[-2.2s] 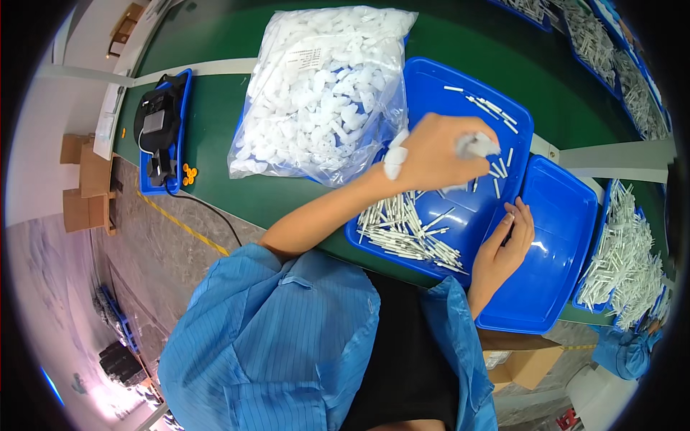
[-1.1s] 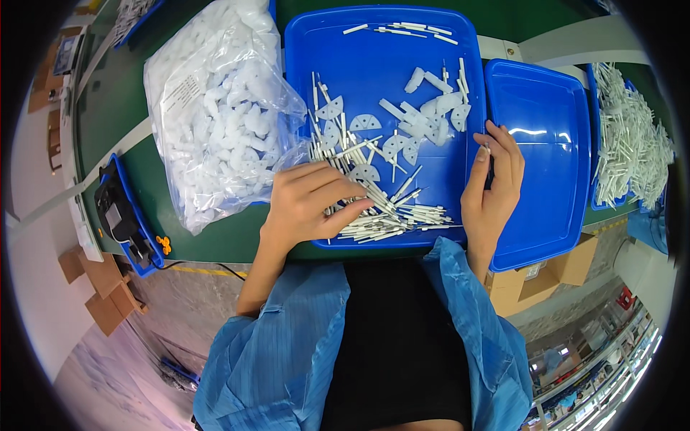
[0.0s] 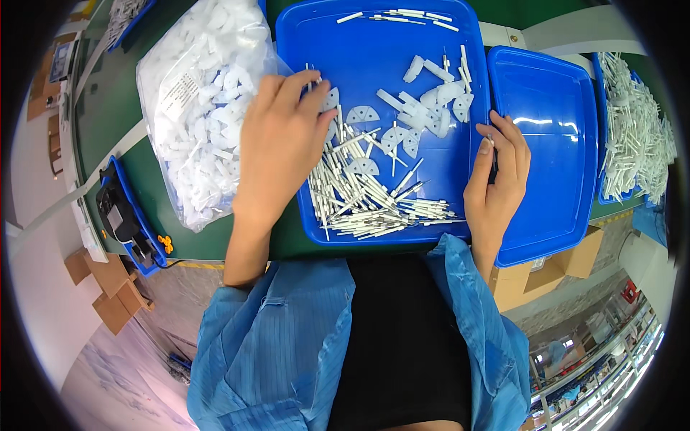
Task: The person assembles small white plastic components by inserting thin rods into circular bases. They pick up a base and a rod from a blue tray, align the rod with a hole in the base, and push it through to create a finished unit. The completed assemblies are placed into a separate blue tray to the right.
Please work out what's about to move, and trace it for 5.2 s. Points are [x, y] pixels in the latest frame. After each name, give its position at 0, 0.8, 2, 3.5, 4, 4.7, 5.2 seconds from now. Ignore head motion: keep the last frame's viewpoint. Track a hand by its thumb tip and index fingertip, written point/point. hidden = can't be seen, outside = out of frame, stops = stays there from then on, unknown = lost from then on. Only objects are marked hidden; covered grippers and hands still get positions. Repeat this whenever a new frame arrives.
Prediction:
white semicircular plastic base: [329, 99] [344, 128] [342, 174] [286, 121] [299, 127] [302, 146] [309, 150]
thin white metal-tipped rod: hidden [360, 151] [377, 208] [284, 168] [301, 174] [305, 192] [308, 192]
thin white metal-tipped rod: hidden hidden hidden [365, 90] [328, 149] [315, 156] [321, 161]
left hand: [326, 109]/[327, 87] [336, 149]/[323, 123] [352, 208]/[317, 158] [258, 130]/[274, 110] [272, 139]/[285, 120] [301, 171]/[275, 136] [302, 179]/[281, 144]
right hand: [489, 142]/[485, 127] [357, 167]/[362, 158] [347, 195]/[346, 175] [354, 117]/[357, 96] [329, 160]/[330, 157] [318, 170]/[305, 161] [316, 176]/[318, 166]

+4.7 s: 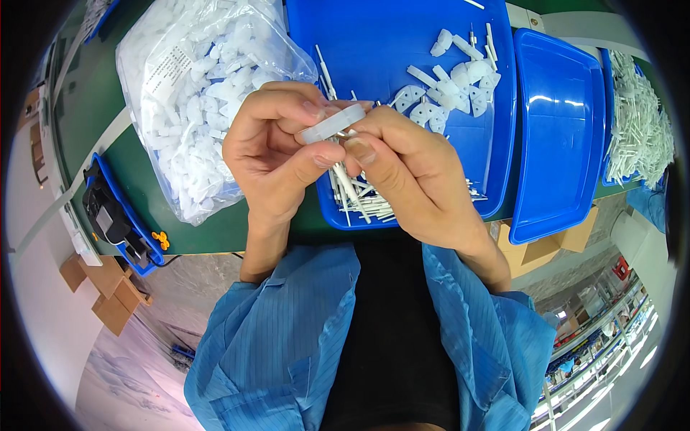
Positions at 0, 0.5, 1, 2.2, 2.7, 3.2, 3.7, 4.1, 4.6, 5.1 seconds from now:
white semicircular plastic base: [332, 123] [343, 128] [367, 161] [383, 156] [359, 144] [348, 106] [351, 104] [355, 107] [370, 126] [366, 143]
thin white metal-tipped rod: [349, 135] [357, 139] hidden hidden hidden [354, 165] [358, 164] [357, 165] hidden hidden
thin white metal-tipped rod: hidden hidden hidden hidden [337, 88] [383, 135] [380, 134] [391, 138] [394, 133] [378, 153]
left hand: [334, 154]/[301, 111] [338, 163]/[310, 121] [377, 194]/[359, 148] [387, 183]/[305, 115] [363, 171]/[235, 127] [315, 123]/[316, 94] [319, 124]/[322, 95] [323, 127]/[328, 97] [370, 155]/[350, 117] [367, 173]/[343, 139]
right hand: [355, 151]/[335, 141] [356, 160]/[353, 146] [363, 178]/[367, 157] [392, 151]/[375, 120] [357, 116]/[364, 100] [395, 158]/[399, 121] [389, 151]/[382, 151] [392, 154]/[386, 162] [396, 148]/[392, 144] [361, 168]/[373, 149]

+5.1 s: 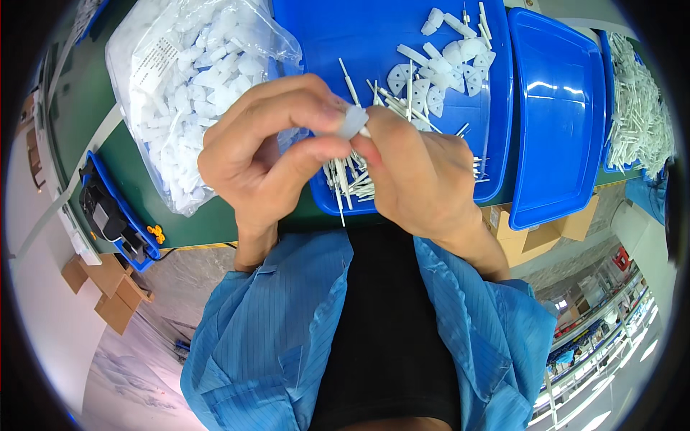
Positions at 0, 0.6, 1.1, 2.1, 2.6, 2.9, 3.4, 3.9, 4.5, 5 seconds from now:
white semicircular plastic base: [351, 121] [362, 137] [363, 141] [552, 155] stops
white semicircular plastic base: hidden hidden hidden [375, 82] [289, 78] [360, 78] [347, 75] [373, 95] [351, 101] [356, 85]
thin white metal-tipped rod: hidden hidden hidden hidden [435, 86] [370, 122] [393, 130] [411, 104] [371, 122] [341, 143]
left hand: [353, 152]/[326, 116] [368, 158]/[358, 115] [371, 169]/[365, 161] [363, 85]/[377, 65] [290, 88]/[316, 46] [348, 95]/[342, 41] [342, 93]/[337, 62] [357, 103]/[357, 63] [346, 108]/[351, 84] [351, 98]/[350, 58]
right hand: [348, 148]/[360, 127] [371, 145]/[373, 125] [390, 133]/[377, 118] [446, 132]/[426, 114] [426, 105]/[423, 92] [365, 135]/[375, 115] [380, 135]/[379, 117] [385, 113]/[386, 107] [365, 137]/[363, 123] [354, 152]/[351, 136]

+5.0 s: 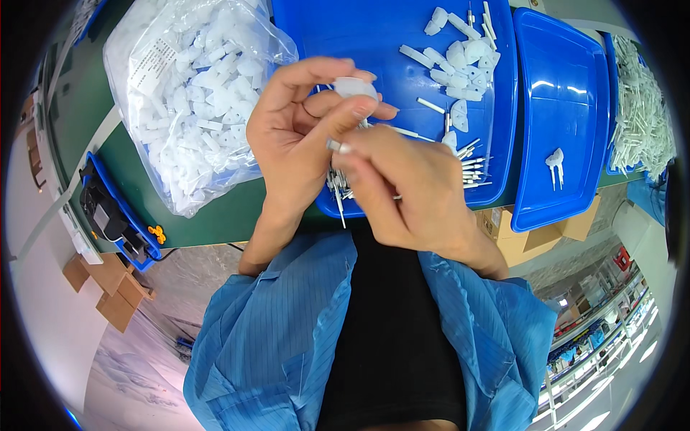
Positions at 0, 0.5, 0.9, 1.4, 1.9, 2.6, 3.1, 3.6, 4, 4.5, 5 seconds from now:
white semicircular plastic base: [355, 88] [367, 84] [361, 79] [372, 91] [373, 93] [376, 128] [395, 138] [391, 125] [398, 135] [345, 113] [342, 86]
thin white metal-tipped rod: [340, 148] [378, 108] [410, 135] [417, 139] [411, 139] [389, 144] [424, 179] [428, 182] [398, 176] [346, 169] [322, 140]
left hand: [350, 101]/[349, 60] [355, 101]/[347, 55] [345, 101]/[335, 74] [352, 109]/[345, 85] [349, 107]/[348, 87] [357, 132]/[349, 114] [402, 172]/[386, 127] [402, 154]/[371, 104] [393, 172]/[395, 166] [318, 139]/[321, 93] [301, 87]/[320, 68]
right hand: [353, 156]/[350, 140] [379, 127]/[384, 119] [379, 127]/[393, 122] [392, 132]/[391, 130] [397, 133]/[396, 132] [378, 154]/[382, 137] [385, 158]/[393, 135] [392, 154]/[396, 131] [390, 159]/[389, 143] [417, 140]/[412, 119] [380, 132]/[381, 127]

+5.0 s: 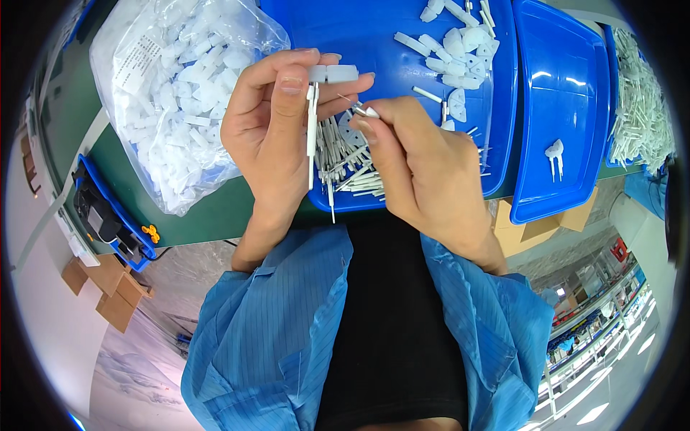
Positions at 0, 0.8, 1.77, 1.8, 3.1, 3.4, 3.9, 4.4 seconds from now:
white semicircular plastic base: [332, 74] [358, 89] [360, 106] [359, 110] [395, 128] [400, 126] [344, 78] [370, 87]
thin white metal-tipped rod: [312, 131] [358, 136] [334, 171] [333, 174] hidden hidden [346, 142] [353, 156]
thin white metal-tipped rod: [367, 112] [397, 128] [367, 123] [366, 128] hidden hidden [372, 128] [380, 152]
left hand: [288, 76]/[309, 55] [340, 112]/[320, 82] [345, 138]/[318, 92] [346, 145]/[318, 96] [371, 167]/[369, 153] [376, 165]/[373, 153] [342, 106]/[322, 70] [344, 100]/[351, 71]
right hand: [374, 123]/[375, 116] [373, 124]/[372, 123] [349, 137]/[359, 115] [346, 141]/[358, 120] [403, 120]/[377, 132] [442, 98]/[415, 102] [442, 133]/[467, 107] [454, 145]/[460, 128]

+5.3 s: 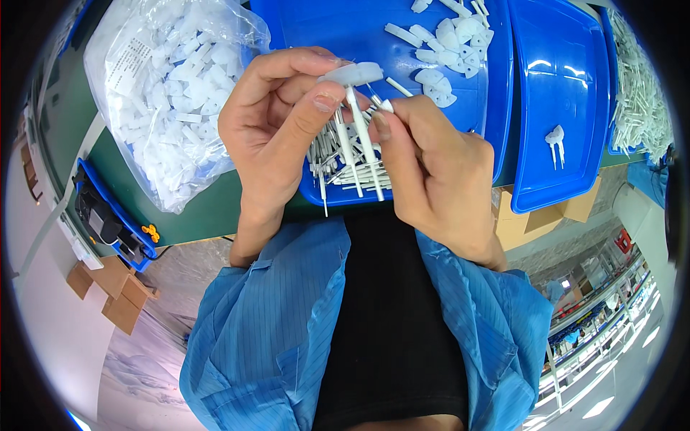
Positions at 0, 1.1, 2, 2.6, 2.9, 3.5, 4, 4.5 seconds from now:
white semicircular plastic base: [351, 74] [356, 115] [360, 112] [617, 128] [574, 141] stops
thin white metal-tipped rod: [346, 145] hidden hidden hidden [584, 130] stops
thin white metal-tipped rod: [364, 140] [342, 173] hidden hidden hidden [586, 133] stops
thin white metal-tipped rod: [384, 106] [366, 124] hidden hidden hidden hidden hidden hidden
white semicircular plastic base: [401, 136] [401, 136] [401, 136] [401, 136] [407, 136] [376, 85] [365, 97] [353, 103]
thin white metal-tipped rod: hidden hidden hidden hidden hidden [452, 100] [417, 112] [425, 100]
left hand: [325, 93]/[323, 60] [352, 141]/[327, 106] [372, 139]/[351, 122] [382, 155]/[367, 111] [403, 150]/[402, 124] [376, 100]/[374, 68] [360, 100]/[355, 95] [344, 150]/[264, 37]
right hand: [380, 127]/[390, 118] [346, 136]/[366, 117] [378, 129]/[376, 108] [632, 149]/[617, 118] [605, 161]/[588, 146] [441, 111]/[451, 101] [386, 122]/[375, 115] [376, 124]/[373, 93]

